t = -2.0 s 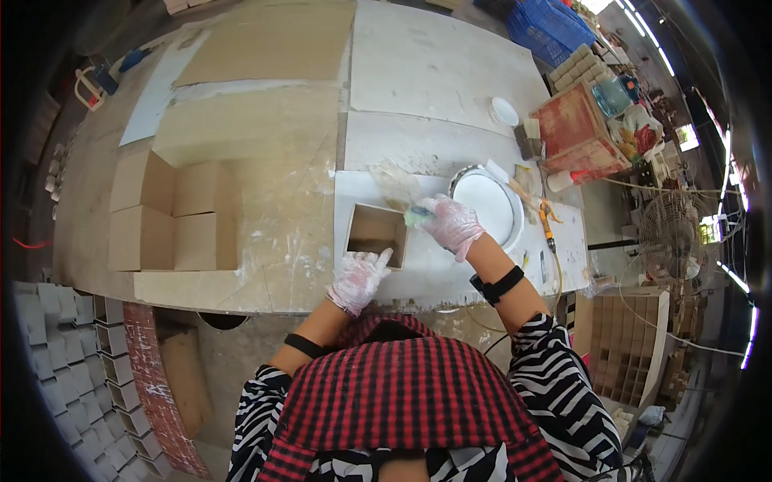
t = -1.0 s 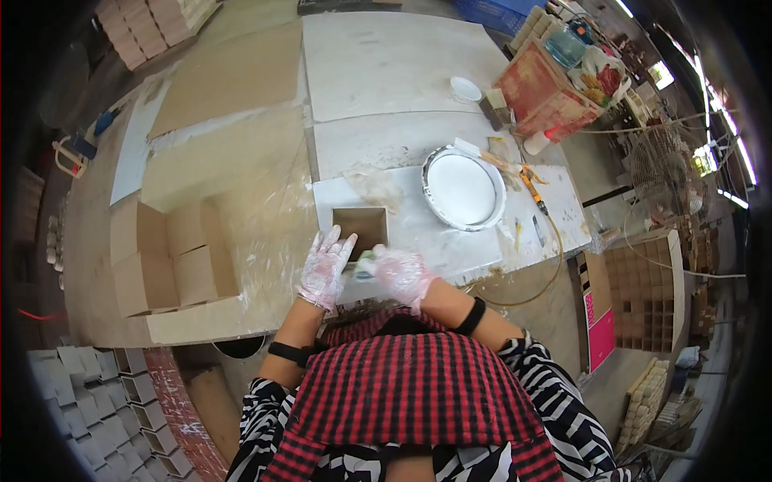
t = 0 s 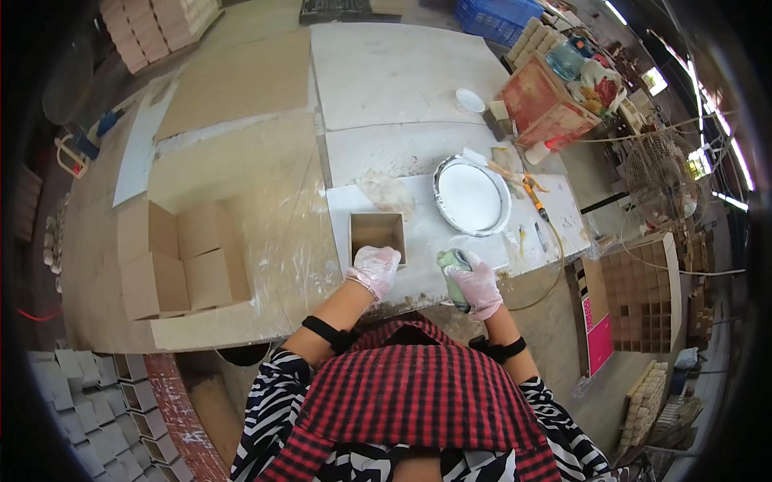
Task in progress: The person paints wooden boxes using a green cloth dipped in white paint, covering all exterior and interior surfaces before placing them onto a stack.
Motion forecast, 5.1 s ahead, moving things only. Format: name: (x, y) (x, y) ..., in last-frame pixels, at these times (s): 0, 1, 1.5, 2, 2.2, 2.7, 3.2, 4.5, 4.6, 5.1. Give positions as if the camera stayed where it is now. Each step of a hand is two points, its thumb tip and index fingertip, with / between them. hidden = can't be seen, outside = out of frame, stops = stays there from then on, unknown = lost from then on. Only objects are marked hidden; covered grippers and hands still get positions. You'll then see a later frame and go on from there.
open square wooden box: (376, 239) (392, 260) (395, 217) (377, 210) (377, 231) (344, 242) (369, 231) (399, 216) (400, 219) (412, 223)
green cloth: (454, 275) (428, 241) (407, 219) (383, 242) (361, 209) (448, 183) (471, 206) (423, 232) (416, 235) (377, 182)
left hand: (389, 269)/(393, 260) (376, 247)/(391, 239) (378, 212)/(393, 197) (369, 220)/(379, 204) (372, 226)/(376, 206) (317, 233)/(335, 211) (395, 223)/(374, 197) (445, 218)/(431, 191) (438, 220)/(426, 191) (389, 198)/(406, 185)
right hand: (449, 269)/(455, 253) (428, 225)/(419, 220) (414, 234)/(404, 217) (391, 233)/(377, 226) (377, 224)/(362, 217) (445, 186)/(451, 168) (470, 209)/(476, 201) (435, 232)/(425, 231) (423, 230)/(412, 231) (393, 206)/(375, 193)

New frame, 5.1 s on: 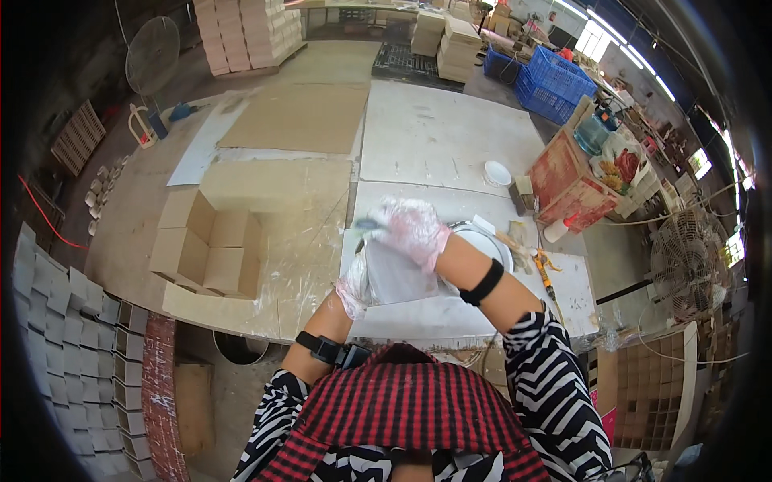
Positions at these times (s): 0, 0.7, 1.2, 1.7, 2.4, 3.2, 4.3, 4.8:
open square wooden box: (398, 268) (382, 267) (380, 258) (376, 263) (371, 249) (382, 268) (376, 240) (369, 241)
green cloth: (369, 224) (367, 244) (363, 282) (363, 248) (368, 299) (397, 193) (355, 268) (405, 227)
left hand: (381, 242)/(401, 235) (377, 255)/(398, 247) (373, 255)/(389, 244) (361, 238)/(385, 234) (356, 236)/(377, 231) (372, 256)/(387, 251) (338, 235)/(371, 229) (345, 231)/(370, 221)
right hand: (378, 246)/(366, 233) (380, 249)/(370, 234) (377, 298)/(361, 285) (390, 270)/(367, 255) (382, 318)/(365, 305) (389, 191)/(385, 178) (365, 272)/(364, 255) (393, 239)/(398, 225)

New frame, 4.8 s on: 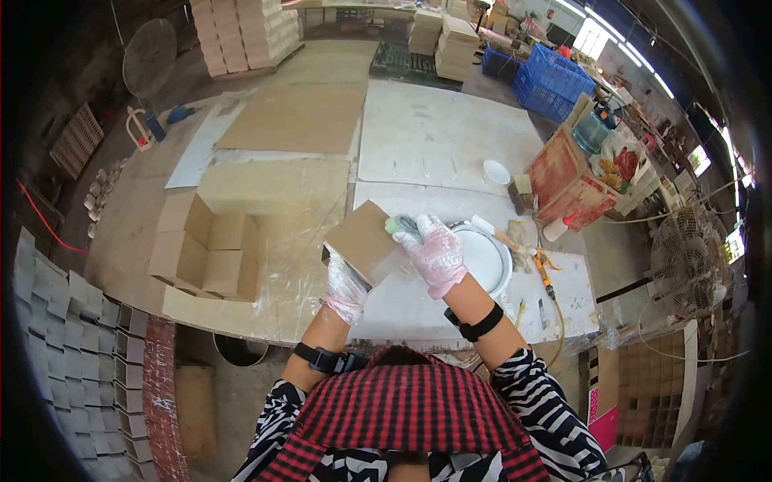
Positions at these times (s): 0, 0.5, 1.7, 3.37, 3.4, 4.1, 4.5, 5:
open square wooden box: (365, 243) (362, 248) (347, 255) (371, 270) stops
green cloth: (402, 229) (399, 246) (343, 252) (350, 225) (354, 208) (378, 238) (376, 231) (333, 269)
left hand: (341, 233)/(367, 223) (348, 237)/(371, 229) (353, 252)/(366, 249) (341, 237)/(371, 236) (339, 238)/(370, 236) (338, 238)/(371, 234) (332, 238)/(370, 236) (364, 256)/(384, 242)
right hand: (390, 242)/(395, 227) (388, 277)/(386, 253) (352, 254)/(353, 234) (366, 241)/(352, 229) (367, 225)/(354, 212) (397, 255)/(374, 244) (387, 263)/(367, 251) (350, 274)/(335, 272)

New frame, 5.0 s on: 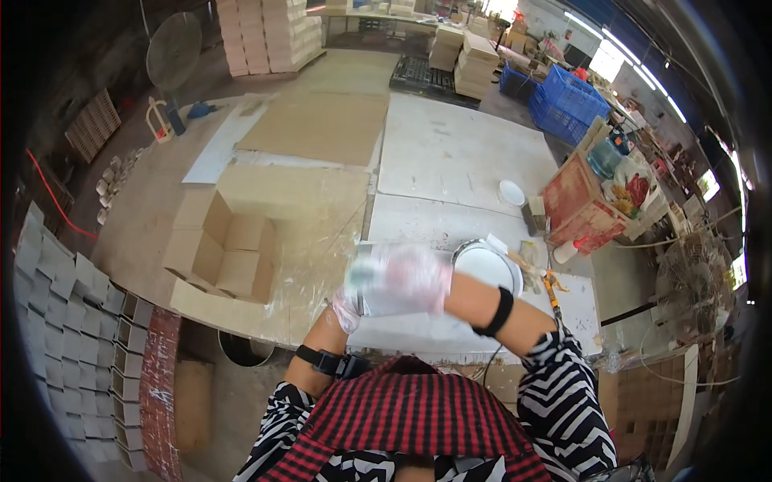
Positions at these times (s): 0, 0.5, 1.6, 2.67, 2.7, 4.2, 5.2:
green cloth: (361, 275) (361, 310) (398, 268) (410, 226) (410, 227) (368, 253) (426, 226)
left hand: (391, 265)/(411, 253) (381, 253)/(406, 253) (369, 240)/(405, 243) (364, 243)/(383, 239) (365, 242)/(384, 238) (377, 254)/(390, 241) (376, 265)/(388, 256)
right hand: (377, 281)/(363, 277) (377, 314)/(357, 301) (413, 276)/(389, 273) (407, 215)/(409, 202) (408, 216)/(410, 204) (393, 267)/(376, 255) (428, 211)/(425, 203)

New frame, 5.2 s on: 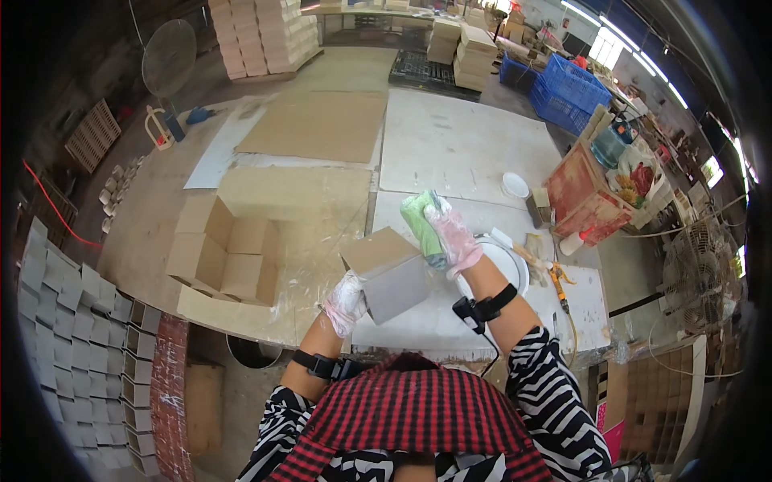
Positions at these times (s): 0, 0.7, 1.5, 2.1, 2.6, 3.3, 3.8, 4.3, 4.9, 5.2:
open square wooden box: (386, 272) (387, 278) (407, 291) (398, 292) (413, 288) (421, 277) (413, 287) (401, 283) (394, 276) (397, 273)
green cloth: (421, 224) (415, 257) (443, 228) (487, 285) (514, 281) (431, 299) (394, 258) (397, 226) (411, 276) (391, 302)
left hand: (372, 266)/(384, 257) (380, 260)/(396, 255) (387, 274)/(406, 274) (373, 280)/(394, 274) (388, 274)/(409, 267) (413, 261)/(431, 254) (398, 263)/(423, 260) (381, 263)/(403, 261) (387, 259)/(402, 250) (393, 270)/(407, 259)
right hand: (422, 209)/(419, 200) (410, 269)/(405, 245) (443, 240)/(447, 226) (486, 287)/(494, 282) (515, 266)/(507, 266) (446, 297)/(430, 290) (409, 282)/(387, 268) (398, 264)/(383, 240) (420, 287)/(406, 277) (414, 305)/(390, 299)

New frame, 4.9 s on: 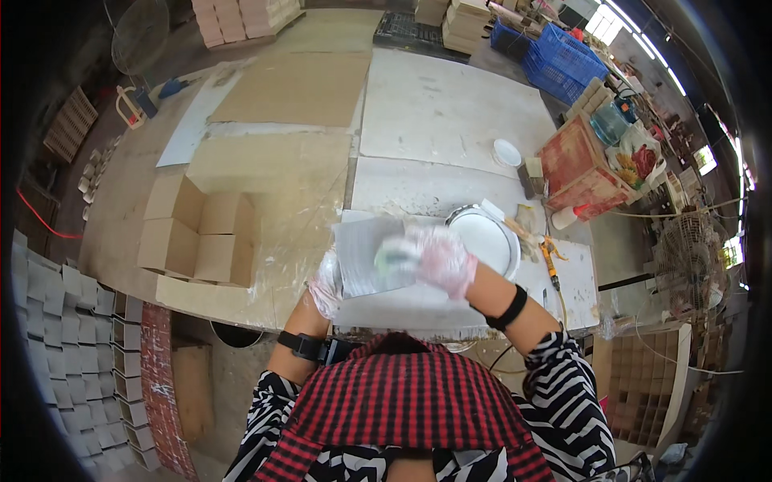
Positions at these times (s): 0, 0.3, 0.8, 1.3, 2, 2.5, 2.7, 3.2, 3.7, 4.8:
open square wooden box: (374, 257) (377, 254) (377, 261) (380, 276) (381, 264) (362, 247) (364, 245) (357, 252) (365, 265) (362, 268)
green cloth: (393, 258) (371, 287) (351, 295) (346, 240) (411, 225) (364, 274) (402, 253) (409, 243) (389, 243) (362, 278)
left hand: (366, 239)/(382, 227) (373, 252)/(388, 238) (370, 244)/(393, 238) (364, 257)/(384, 250) (362, 255)/(381, 245) (347, 245)/(369, 234) (339, 239)/(365, 230) (339, 238)/(364, 225) (358, 243)/(380, 232) (349, 249)/(377, 242)
right hand: (403, 270)/(387, 259) (396, 290)/(370, 285) (368, 291)/(347, 281) (356, 244)/(342, 226) (404, 211)/(405, 197) (372, 288)/(368, 268) (399, 265)/(393, 256) (403, 247)/(410, 230) (394, 253)/(394, 229) (374, 286)/(359, 271)

